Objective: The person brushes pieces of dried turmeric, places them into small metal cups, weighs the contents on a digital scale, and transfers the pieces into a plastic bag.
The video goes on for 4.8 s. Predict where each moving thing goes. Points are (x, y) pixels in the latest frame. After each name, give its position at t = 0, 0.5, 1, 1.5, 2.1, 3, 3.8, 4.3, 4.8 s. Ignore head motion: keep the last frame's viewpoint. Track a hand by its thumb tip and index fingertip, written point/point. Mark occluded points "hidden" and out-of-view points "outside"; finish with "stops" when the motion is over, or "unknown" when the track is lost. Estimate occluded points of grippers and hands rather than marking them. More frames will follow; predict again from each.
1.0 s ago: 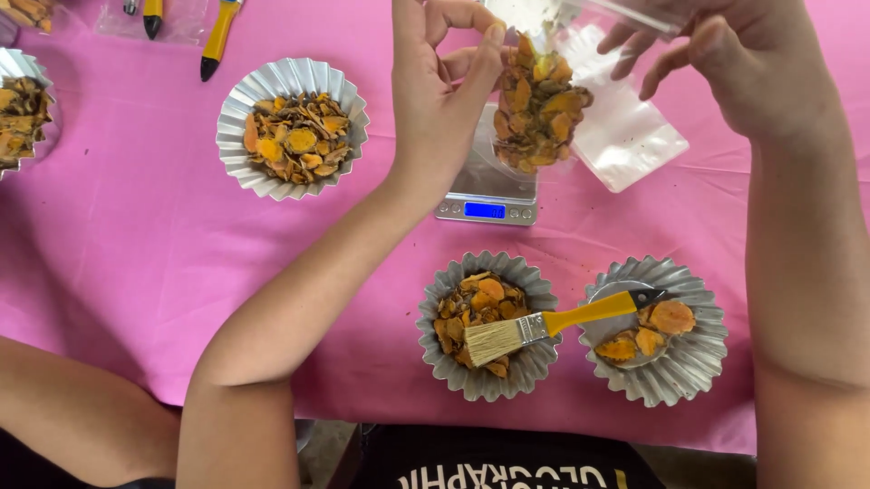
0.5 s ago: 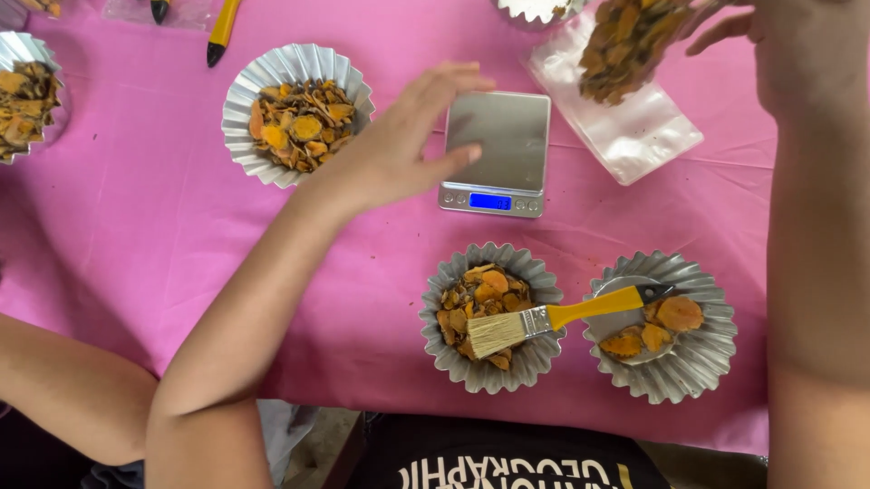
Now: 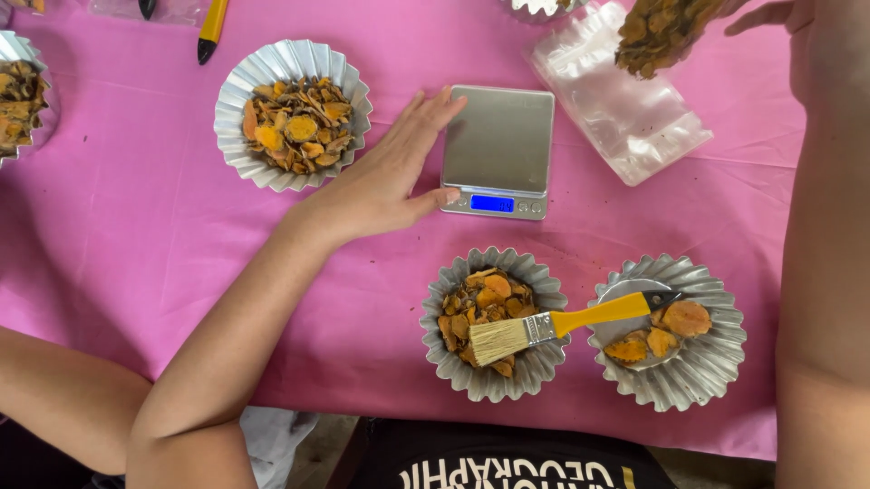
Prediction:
clear zip bag of dried turmeric: (666, 24) (639, 35) (648, 24) (655, 27) (542, 95) (510, 31) (489, 38) (478, 75) (462, 128)
silver digital scale: (498, 152) (498, 152) (498, 152) (473, 131) (393, 29) (365, 7) stops
yellow-handled brush: (567, 322) (567, 322) (567, 322) (567, 322) (567, 322) (567, 322) (567, 322) (568, 312) (643, 250)
left hand: (457, 197)/(460, 100) (459, 199)/(460, 91) (530, 238)/(571, 112) (498, 210)/(532, 135) (416, 98)/(446, 51) (474, 27)/(494, 5) (452, 40)/(436, 11) (482, 276)/(500, 265) (480, 301)/(493, 280)
right hand: (789, 31)/(769, 13) (775, 41)/outside outside outside (620, 58)/(584, 44) (565, 92)/(606, 8) (612, 130)/(644, 46) (584, 327)/(587, 310) (701, 264)/(725, 252)

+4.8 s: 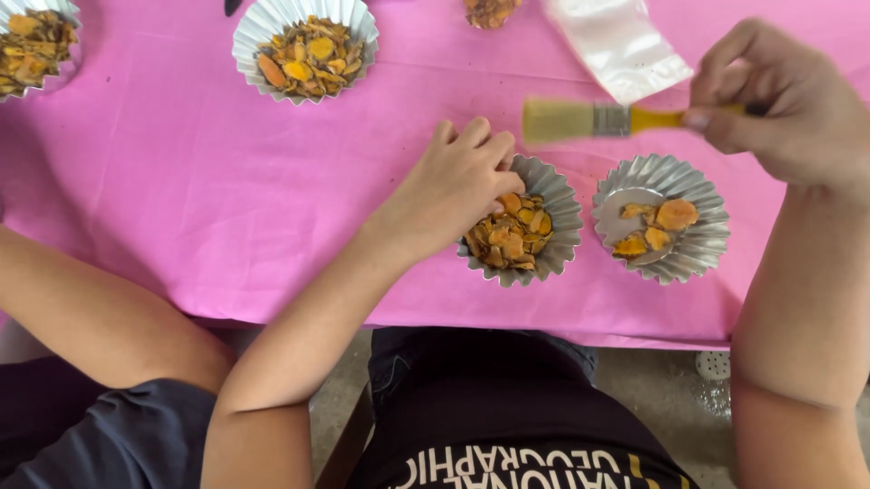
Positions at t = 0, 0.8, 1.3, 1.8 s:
yellow-handled brush: (639, 120) (617, 219) (646, 228) (634, 167)
left hand: (494, 210)/(506, 187) (515, 187)/(512, 207) (518, 196)/(514, 216) (511, 201)/(510, 217)
right hand: (687, 123)/(706, 101) (673, 264)/(648, 222) (704, 269)/(669, 243) (665, 183)/(658, 152)

